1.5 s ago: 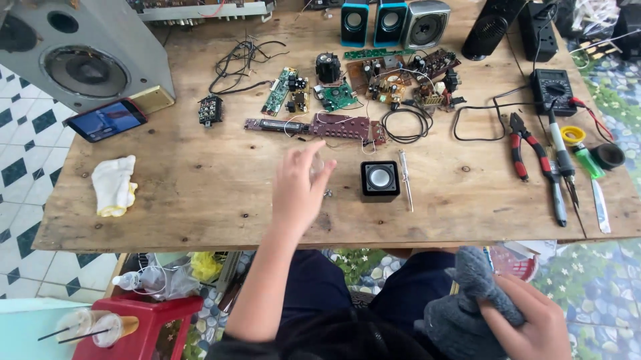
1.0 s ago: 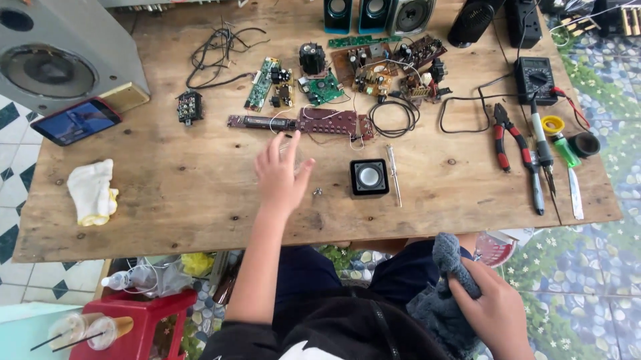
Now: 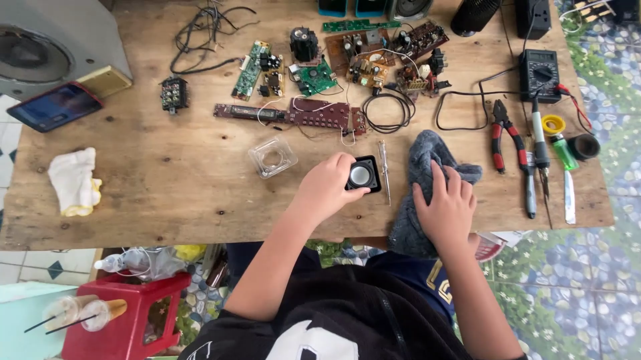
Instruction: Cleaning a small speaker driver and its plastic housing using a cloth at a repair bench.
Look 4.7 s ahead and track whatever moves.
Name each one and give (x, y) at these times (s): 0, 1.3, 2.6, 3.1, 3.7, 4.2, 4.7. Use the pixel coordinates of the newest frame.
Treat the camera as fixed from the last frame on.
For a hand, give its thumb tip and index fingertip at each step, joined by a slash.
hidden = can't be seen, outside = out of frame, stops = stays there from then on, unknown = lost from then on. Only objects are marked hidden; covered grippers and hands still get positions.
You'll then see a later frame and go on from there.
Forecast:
grey cleaning cloth: (425, 190) (365, 235) (382, 233) (398, 250) (399, 247) (385, 240) (381, 240)
small round speaker driver: (361, 175) hidden hidden (384, 237) (377, 235) (364, 258) (355, 239)
left hand: (363, 193)/(352, 164) (353, 222)/(380, 231) (369, 251)/(383, 225) (384, 249)/(381, 231) (391, 250)/(384, 216) (354, 209)/(366, 219) (360, 213)/(354, 216)
right hand: (418, 186)/(436, 161) (365, 268)/(361, 235) (407, 261)/(394, 231) (396, 253)/(397, 256) (394, 247)/(394, 251) (392, 250)/(385, 234) (390, 253)/(387, 238)

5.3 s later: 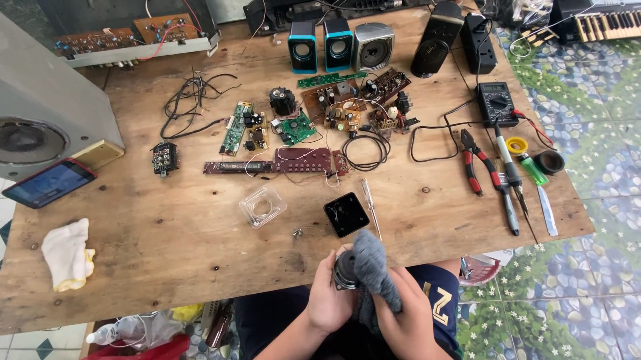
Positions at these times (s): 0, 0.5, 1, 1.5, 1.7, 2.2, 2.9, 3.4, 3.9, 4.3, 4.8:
grey cleaning cloth: (373, 275) (375, 284) (356, 289) (386, 270) (377, 278) (377, 286) (366, 303) (381, 286) (374, 304) (384, 303) (393, 297)
small round speaker driver: (346, 270) (352, 276) (359, 283) (367, 290) (362, 285) (351, 272) (355, 273) (357, 274) (359, 275) (356, 286) (370, 288)
left hand: (332, 250)/(361, 251) (356, 264)/(369, 271) (347, 259)/(357, 267) (363, 264)/(373, 284) (363, 268)/(370, 285) (342, 258)/(368, 273) (337, 253)/(358, 271) (366, 274)/(379, 283) (354, 271)/(363, 277) (338, 279)/(367, 275) (371, 281)/(385, 282)
right hand: (376, 285)/(373, 276) (374, 280)/(372, 281) (359, 310)/(357, 286) (388, 282)/(386, 278) (379, 298)/(374, 290) (387, 290)/(381, 275) (375, 314)/(371, 296) (389, 295)/(377, 282) (387, 321)/(381, 299) (395, 306)/(390, 296) (408, 310)/(388, 295)

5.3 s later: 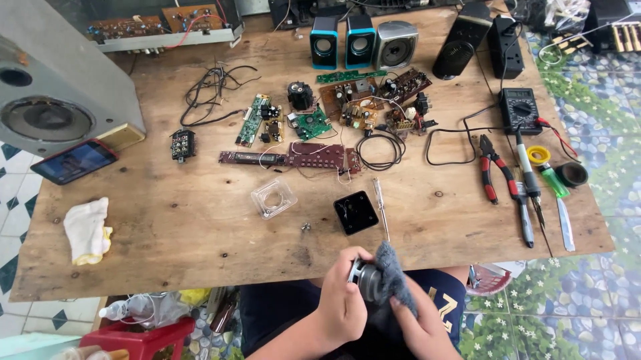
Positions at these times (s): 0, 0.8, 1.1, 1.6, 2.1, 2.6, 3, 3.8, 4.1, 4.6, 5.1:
grey cleaning cloth: (393, 280) (402, 294) (376, 285) (359, 261) (353, 265) (379, 282) (390, 287) (381, 292) (381, 284) (374, 281) (383, 282)
small round speaker driver: (367, 279) (363, 286) (355, 295) (339, 270) (337, 279) (358, 290) (367, 289) (358, 309) (342, 291) (345, 280) (354, 274)
left hand: (353, 283)/(368, 257) (361, 303)/(361, 270) (352, 312)/(354, 275) (340, 284)/(339, 254) (339, 301)/(336, 269) (365, 320)/(358, 274) (378, 317)/(367, 282) (372, 329)/(357, 297) (351, 301)/(339, 270) (347, 303)/(346, 267) (361, 303)/(352, 257)
right hand: (393, 298)/(383, 275) (405, 301)/(397, 275) (384, 293)/(373, 274) (348, 291)/(350, 254) (343, 297)/(341, 267) (367, 306)/(373, 301) (378, 301)/(370, 282) (370, 307)/(379, 315) (366, 294)/(371, 275) (380, 281)/(369, 284) (391, 289)/(385, 295)

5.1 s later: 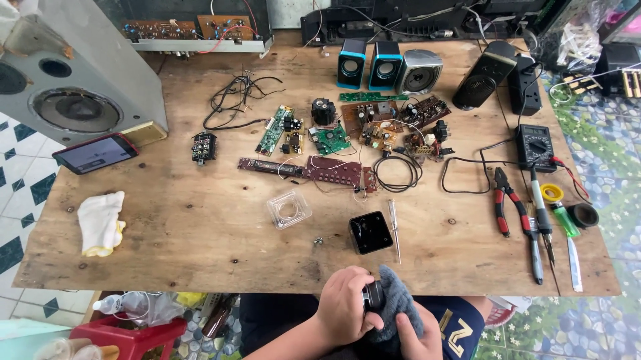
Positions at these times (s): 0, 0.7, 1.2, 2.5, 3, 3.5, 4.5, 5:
grey cleaning cloth: (396, 305) (384, 307) (388, 303) (385, 306) (394, 307) (375, 319) (440, 275) (440, 274)
small round speaker driver: (373, 296) (361, 309) (355, 303) (359, 296) (366, 302) (333, 265) (233, 224) (233, 221)
left hand: (379, 326)/(371, 278) (365, 330)/(361, 289) (357, 322)/(356, 287) (360, 305)/(361, 278) (369, 307)/(368, 280) (332, 258)/(328, 248) (253, 223)/(230, 213) (269, 230)/(259, 212)
right hand: (403, 314)/(396, 319) (396, 306)/(391, 317) (392, 307)/(387, 316) (389, 314)/(378, 293) (398, 309)/(395, 290) (394, 320)/(382, 301) (449, 260)/(458, 243) (450, 259)/(459, 244)

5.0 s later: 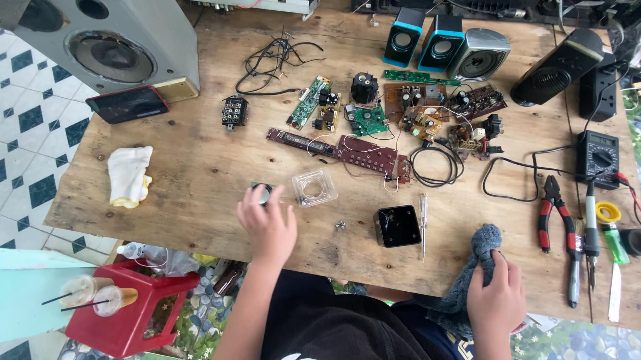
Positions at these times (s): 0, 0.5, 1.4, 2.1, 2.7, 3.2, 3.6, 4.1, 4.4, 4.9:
grey cleaning cloth: (469, 280) (469, 281) (467, 281) (468, 314) (392, 298) (388, 299) (396, 292) (402, 294) (419, 301) (425, 301)
clear plastic speaker cover: (314, 187) (316, 187) (317, 208) (394, 281) (398, 267) (378, 267) (395, 267) (394, 277) (400, 304) (412, 297)
left hand: (295, 209)/(289, 189) (321, 207)/(321, 197) (307, 206)/(312, 201) (393, 271)/(406, 253) (379, 257)/(407, 255) (357, 250)/(390, 247) (369, 257)/(403, 258) (379, 266)/(412, 263) (392, 277)/(424, 275) (398, 278)/(429, 274)
right hand: (482, 266)/(495, 253) (482, 266)/(495, 253) (470, 266)/(496, 251) (477, 318)/(481, 293) (397, 318)/(390, 296) (399, 317)/(389, 300) (389, 317)/(383, 303) (394, 314)/(395, 307) (427, 301)/(421, 290) (430, 301)/(426, 288)

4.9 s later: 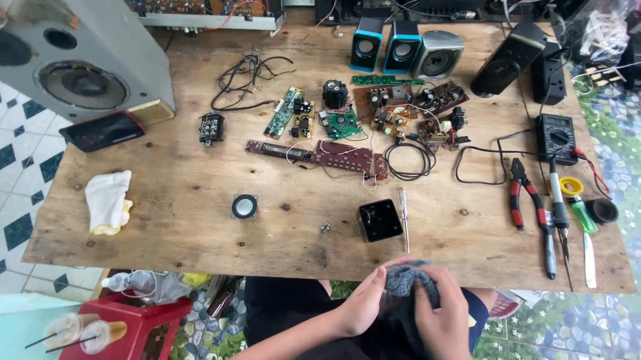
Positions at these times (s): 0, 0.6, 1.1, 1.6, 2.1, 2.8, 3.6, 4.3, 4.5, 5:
grey cleaning cloth: (409, 286) (386, 285) (377, 292) (392, 280) (378, 269) (374, 284) (370, 293) stops
clear plastic speaker cover: (392, 280) (376, 256) (370, 255) (376, 274) (369, 266) (360, 257) (360, 260) (359, 267) (356, 270) (354, 264)
left hand: (380, 267)/(409, 259) (353, 250)/(383, 232) (366, 245)/(380, 240) (363, 272)/(388, 252) (363, 272)/(383, 246) (337, 259)/(366, 239) (342, 268)/(371, 245) (336, 272)/(371, 250) (335, 272)/(368, 251) (333, 270)/(366, 247)
right hand: (413, 285)/(408, 273) (371, 298)/(377, 291) (376, 298)/(375, 276) (397, 275)/(396, 260) (380, 274)/(378, 266) (366, 299)/(370, 300) (369, 306)/(376, 310) (363, 311)/(367, 310) (377, 303)/(379, 305) (369, 306)/(367, 302)

